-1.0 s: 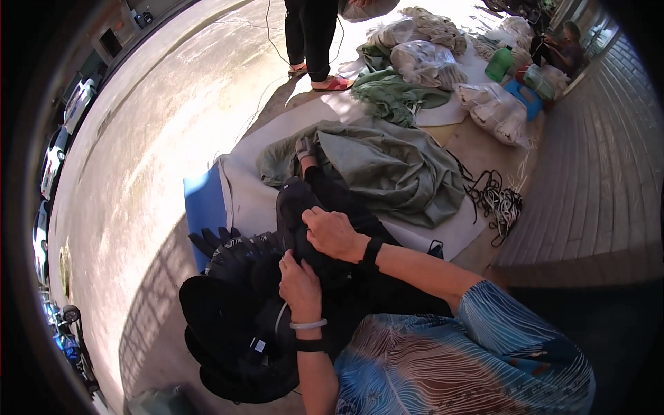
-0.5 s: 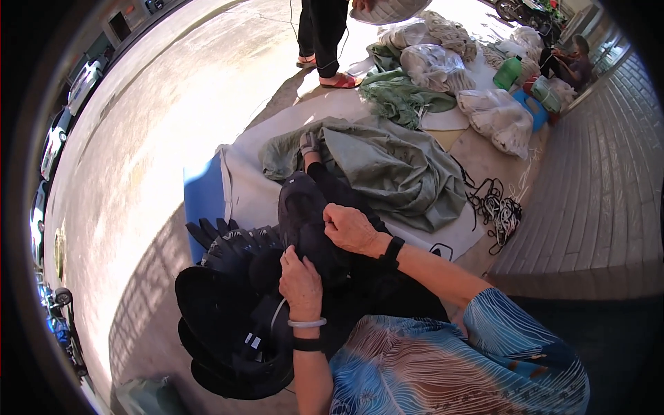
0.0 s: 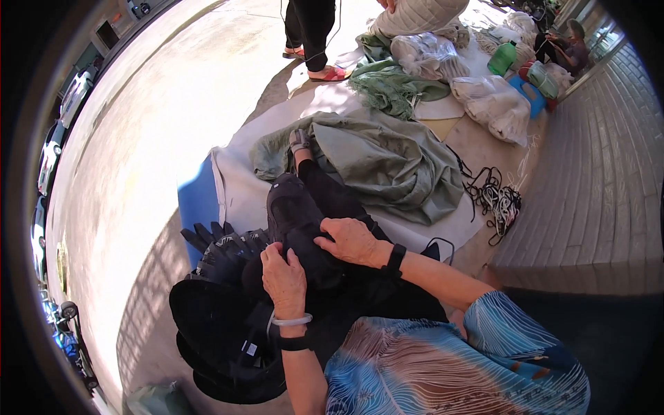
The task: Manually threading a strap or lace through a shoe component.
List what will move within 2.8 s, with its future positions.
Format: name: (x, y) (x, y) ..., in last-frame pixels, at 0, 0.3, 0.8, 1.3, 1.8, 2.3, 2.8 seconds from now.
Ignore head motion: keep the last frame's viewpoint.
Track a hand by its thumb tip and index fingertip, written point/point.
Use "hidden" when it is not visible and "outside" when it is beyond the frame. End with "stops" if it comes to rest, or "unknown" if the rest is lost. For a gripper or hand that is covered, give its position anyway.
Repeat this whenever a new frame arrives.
black fabric shoe upper: (301, 237) (296, 239) (303, 237) (305, 231) (307, 228) (301, 228) (306, 252)
left hand: (287, 250)/(278, 246) (287, 255)/(278, 251) (285, 260)/(282, 252) (309, 262)/(316, 263) (312, 261)/(321, 264) (318, 266)/(310, 251) (342, 281)/(338, 264)
right hand: (320, 240)/(327, 230) (313, 279)/(317, 275) (313, 260)/(317, 259) (317, 253)/(314, 253) (312, 254)/(308, 249) (309, 251)/(311, 251) (337, 211)/(329, 225)

